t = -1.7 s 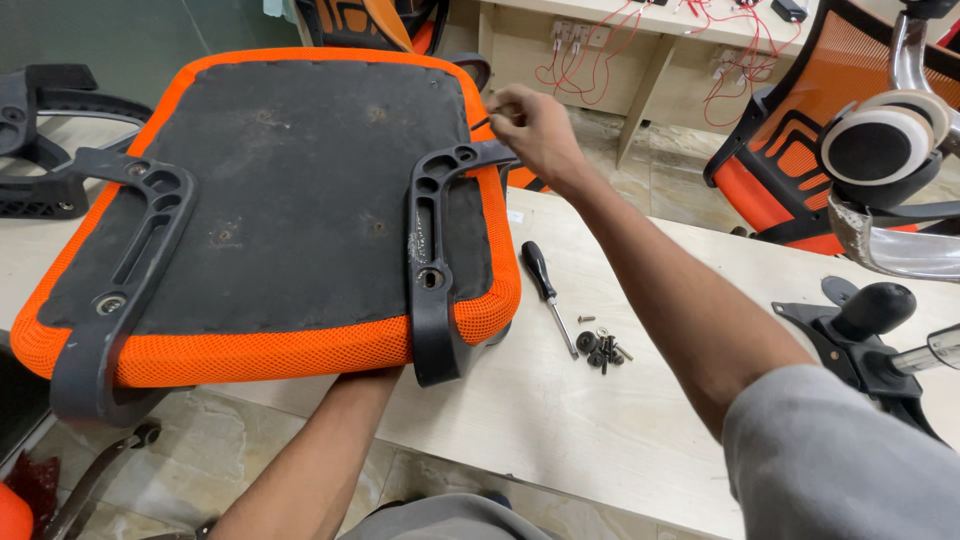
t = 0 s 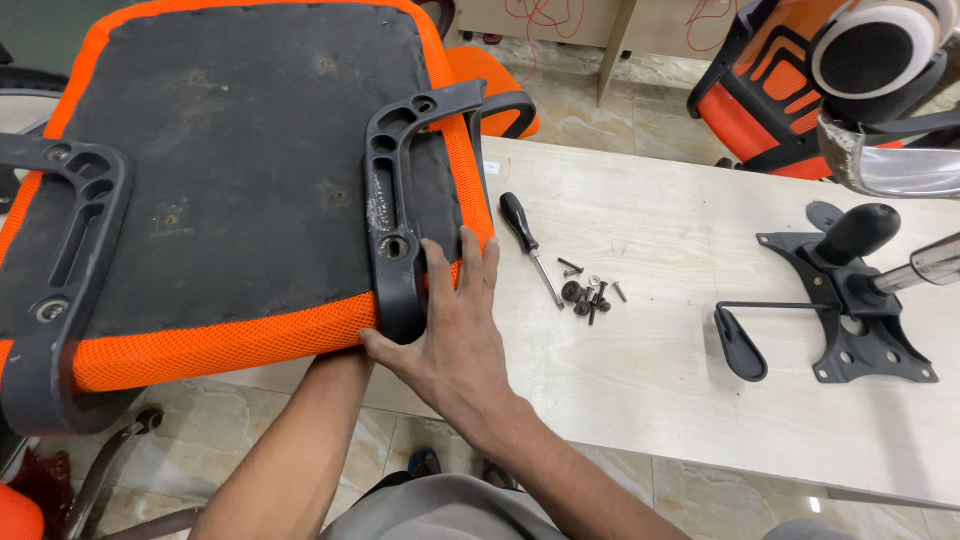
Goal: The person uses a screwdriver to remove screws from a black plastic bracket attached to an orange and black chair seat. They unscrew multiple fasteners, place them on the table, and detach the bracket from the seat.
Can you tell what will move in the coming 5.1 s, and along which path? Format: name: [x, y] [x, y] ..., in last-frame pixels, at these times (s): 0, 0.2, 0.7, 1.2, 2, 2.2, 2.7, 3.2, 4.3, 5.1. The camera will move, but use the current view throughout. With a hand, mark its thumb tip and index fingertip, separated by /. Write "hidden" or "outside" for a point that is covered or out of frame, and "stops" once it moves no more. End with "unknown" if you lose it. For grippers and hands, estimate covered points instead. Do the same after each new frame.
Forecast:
orange and black chair seat: [240, 172] [263, 170] [255, 172] [272, 174] [272, 179] [276, 178] [279, 183] [282, 182] [262, 187] [256, 189]
black plastic armrest bracket: [398, 202] [416, 199] [474, 175] [534, 155] [649, 153] [686, 185] [745, 229] [746, 232] [691, 285] [691, 285]
left hand: [369, 229]/[407, 212] [354, 231]/[392, 212] [344, 233]/[379, 217] [347, 233]/[381, 219] [344, 235]/[377, 222] [346, 235]/[378, 223] [351, 236]/[382, 226] [352, 236]/[383, 227] [370, 243]/[400, 237] outside
right hand: [363, 333]/[434, 241] [399, 325]/[454, 240] [489, 279]/[512, 222] [561, 217]/[561, 173] [720, 219]/[720, 196] [749, 253]/[752, 238] [772, 312]/[787, 297] [768, 330]/[771, 327] [419, 289]/[434, 285] [426, 288]/[435, 284]

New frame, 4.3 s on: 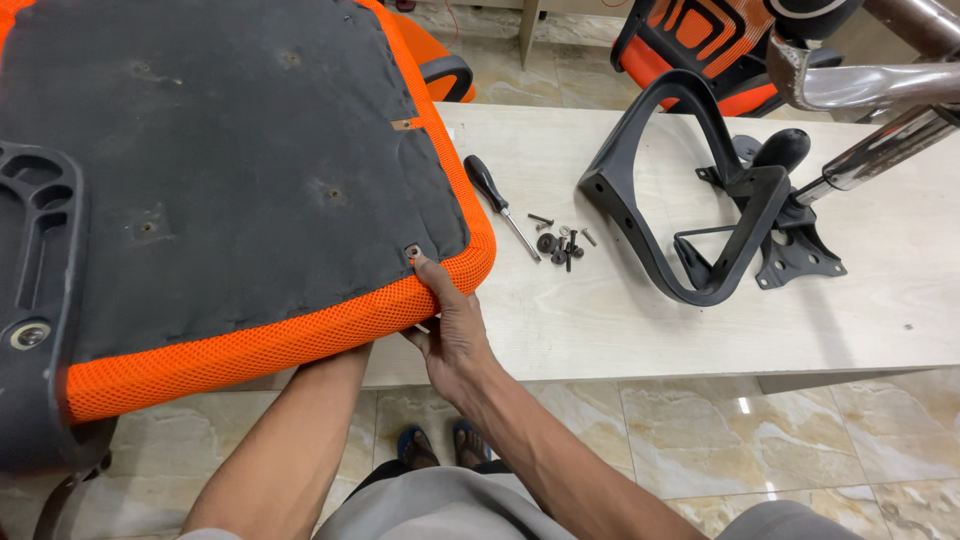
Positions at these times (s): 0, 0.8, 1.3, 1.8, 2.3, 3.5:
orange and black chair seat: [233, 172] [234, 173] [153, 225] [113, 234] [66, 250] [145, 291]
left hand: [349, 226]/[378, 218] outside outside outside/[21, 283] [14, 377]/[40, 330] [137, 487]/[161, 474]
right hand: [424, 264]/[425, 262] [428, 263]/[427, 260] [382, 277]/[389, 273] [227, 351]/[261, 342] [282, 340]/[290, 329] [294, 419]/[347, 363]

